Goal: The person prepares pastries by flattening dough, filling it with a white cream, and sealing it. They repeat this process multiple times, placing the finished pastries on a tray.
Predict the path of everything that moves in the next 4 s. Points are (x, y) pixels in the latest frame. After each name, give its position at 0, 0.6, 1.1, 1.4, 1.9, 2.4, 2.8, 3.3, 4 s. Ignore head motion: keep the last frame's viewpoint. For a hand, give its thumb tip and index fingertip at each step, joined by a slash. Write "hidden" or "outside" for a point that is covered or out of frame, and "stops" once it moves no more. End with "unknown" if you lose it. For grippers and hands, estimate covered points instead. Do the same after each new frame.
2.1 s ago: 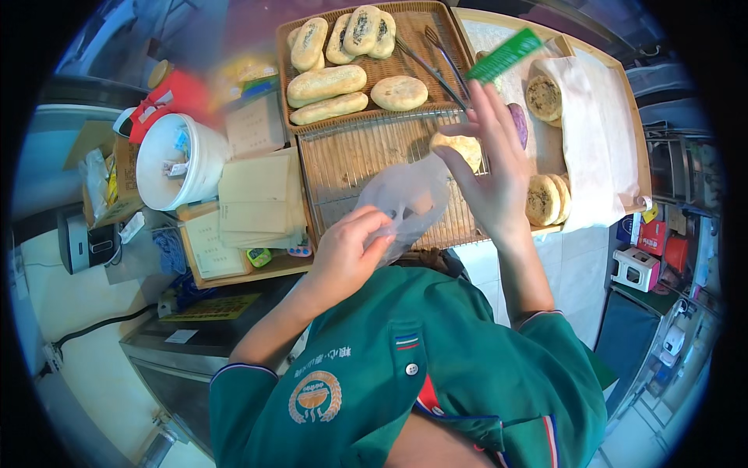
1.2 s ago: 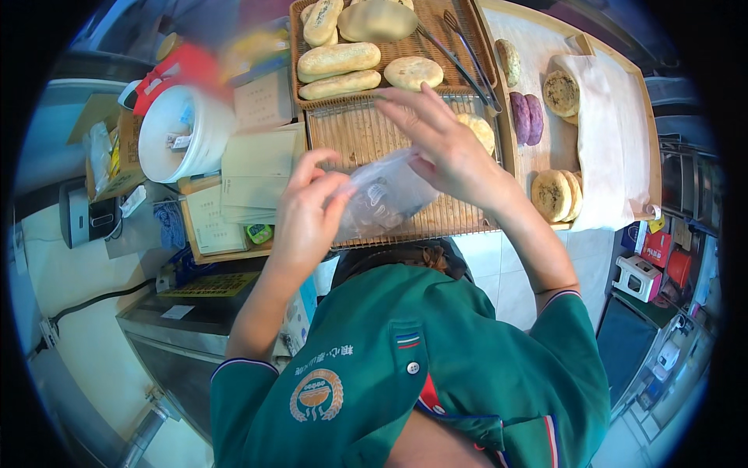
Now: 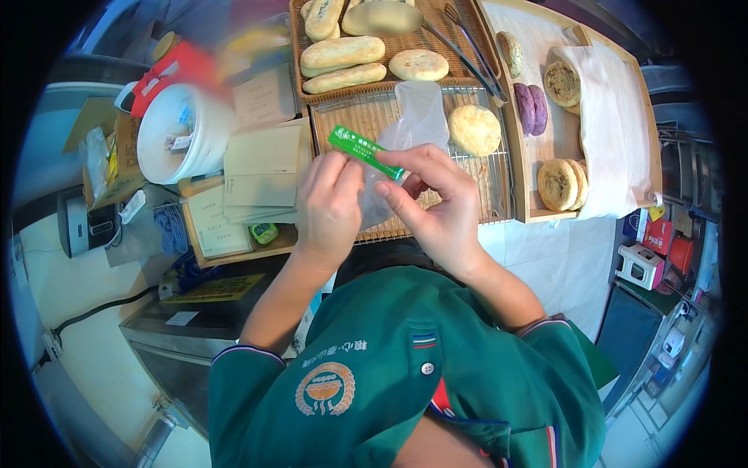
clear plastic bag with pastry: (403, 146) (400, 143) (400, 148) (377, 183) (382, 181) (610, 21) outside hidden hidden
green sealing sticker: (367, 153) (378, 163) (368, 158) (367, 162) (380, 155) outside hidden hidden hidden
left hand: (352, 179)/(357, 168) (355, 168)/(360, 140) (364, 168)/(366, 160) (367, 169)/(361, 162) (323, 195)/(317, 194) unknown
right hand: (382, 190)/(383, 160) (393, 189)/(394, 168) (372, 167)/(386, 148) (389, 164)/(373, 123) (436, 128)/(431, 120) unknown

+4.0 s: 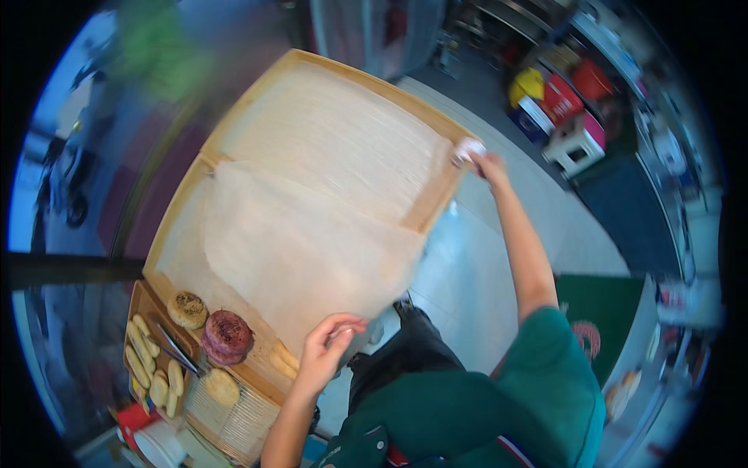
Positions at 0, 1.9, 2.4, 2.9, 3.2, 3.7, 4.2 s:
white paper receipt: (469, 151) (100, 220) (90, 201) (87, 210) (52, 218) hidden hidden
left hand: (353, 331)/(360, 321) (131, 222)/(137, 215) (112, 212)/(118, 205) (103, 221)/(109, 212) (127, 321)/(140, 278) (252, 409)/(262, 377) outside/(290, 460)
right hand: (469, 153)/(474, 162) (107, 176)/(101, 185) (94, 161)/(89, 166) (87, 167)/(85, 159) (178, 371)/(145, 360) (321, 445)/(289, 445) outside

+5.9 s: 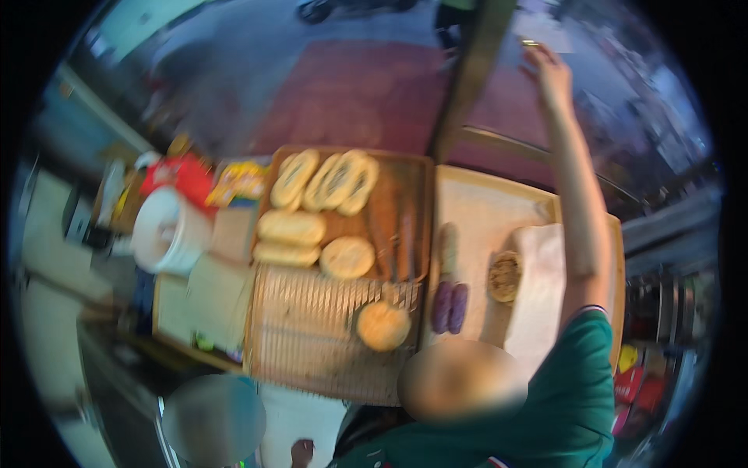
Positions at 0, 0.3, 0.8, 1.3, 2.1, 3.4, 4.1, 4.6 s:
sliding glass window with brass knob: (573, 76) (558, 90) (296, 419) hidden hidden hidden hidden hidden
left hand: (313, 445)/(311, 444) (321, 453)/(319, 451) outside outside outside outside outside outside
right hand: (530, 47)/(528, 41) (522, 30)/(533, 32) (279, 402)/(260, 403) unknown

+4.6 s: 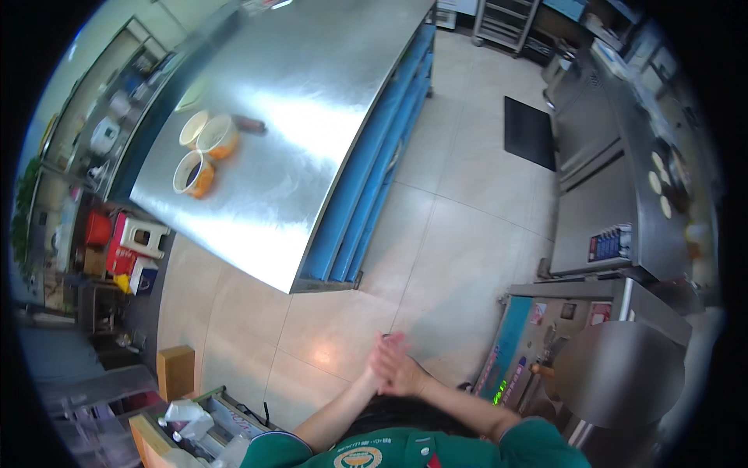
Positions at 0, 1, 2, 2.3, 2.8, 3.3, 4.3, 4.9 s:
flat round dough piece: hidden (653, 157) (653, 157) (653, 157) (653, 157) (649, 167) (637, 121) (647, 118)
left hand: (361, 333)/(379, 332) (433, 157)/(424, 150) (614, 72)/(613, 67) (610, 75)/(610, 73) (631, 85)/(633, 86) (620, 92)/(628, 100) (633, 124)/(635, 126) (645, 112)/(645, 121)
right hand: (372, 379)/(369, 353) (638, 193)/(642, 197) (676, 107)/(680, 107) (679, 111)/(683, 112) (650, 114)/(656, 114) (648, 176)/(647, 179) (617, 107)/(631, 124) (643, 121)/(646, 130)

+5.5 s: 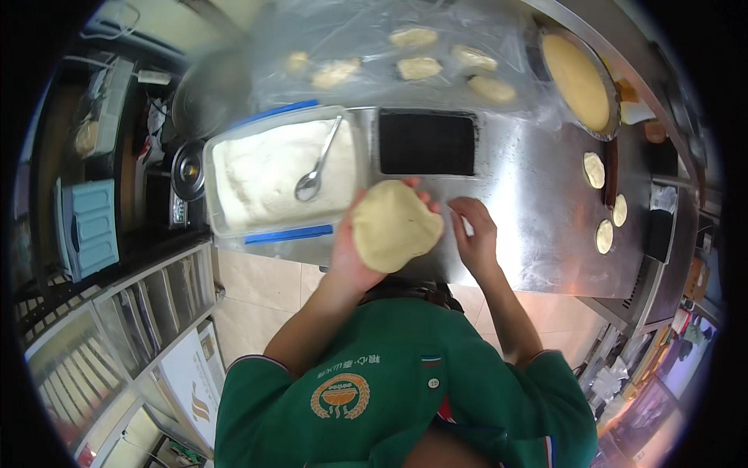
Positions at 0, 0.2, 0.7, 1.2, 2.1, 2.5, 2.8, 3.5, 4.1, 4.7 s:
flat round dough piece: (395, 226) (277, 222) (221, 213) (222, 203) (257, 204) (220, 184) (213, 203) (215, 209) (227, 193) (246, 184)
metal spoon: (318, 161) (318, 161) (311, 168) (287, 177) (291, 178) (291, 178) (285, 184) (247, 169) (262, 168) (294, 172)
left hand: (361, 187)/(408, 176) (254, 193)/(288, 172) (206, 190)/(229, 166) (199, 180)/(231, 150) (230, 167)/(277, 152) (203, 160)/(235, 139) (205, 184)/(225, 162) (207, 195)/(221, 174) (215, 184)/(230, 161) (229, 172)/(248, 149)
right hand: (456, 212)/(453, 203) (356, 146)/(342, 136) (348, 137)/(346, 135) (319, 165)/(313, 153) (421, 339)/(425, 335) (421, 276)/(420, 270) (350, 149)/(350, 143) (318, 153)/(314, 151) (332, 146)/(323, 152) (325, 168)/(323, 166)

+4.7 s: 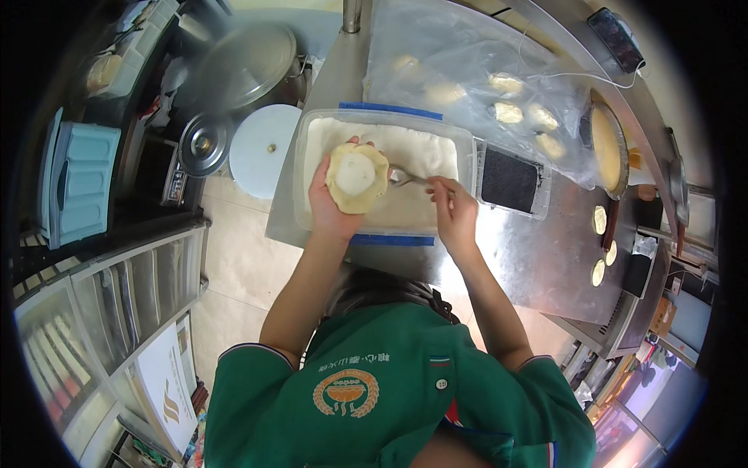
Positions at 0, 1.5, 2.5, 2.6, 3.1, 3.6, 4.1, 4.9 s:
flat round dough piece: (356, 177) (380, 176) (472, 212) (497, 221) (550, 248) (553, 248) (541, 251) (536, 254)
metal spoon: (417, 180) (453, 175) (407, 197) stops
left hand: (326, 157)/(356, 138) (352, 153)/(384, 138) (457, 177)/(487, 174) (486, 187)/(510, 185) (544, 222)/(554, 219) (550, 224)/(559, 223) (540, 221)/(547, 234) (535, 215)/(541, 235)
right hand: (438, 184)/(432, 180) (502, 194)/(485, 186) (504, 212)/(507, 209) (523, 221)/(527, 217) (567, 245)/(572, 240) (567, 242)/(574, 235) (556, 241)/(560, 233) (551, 248)/(555, 243)

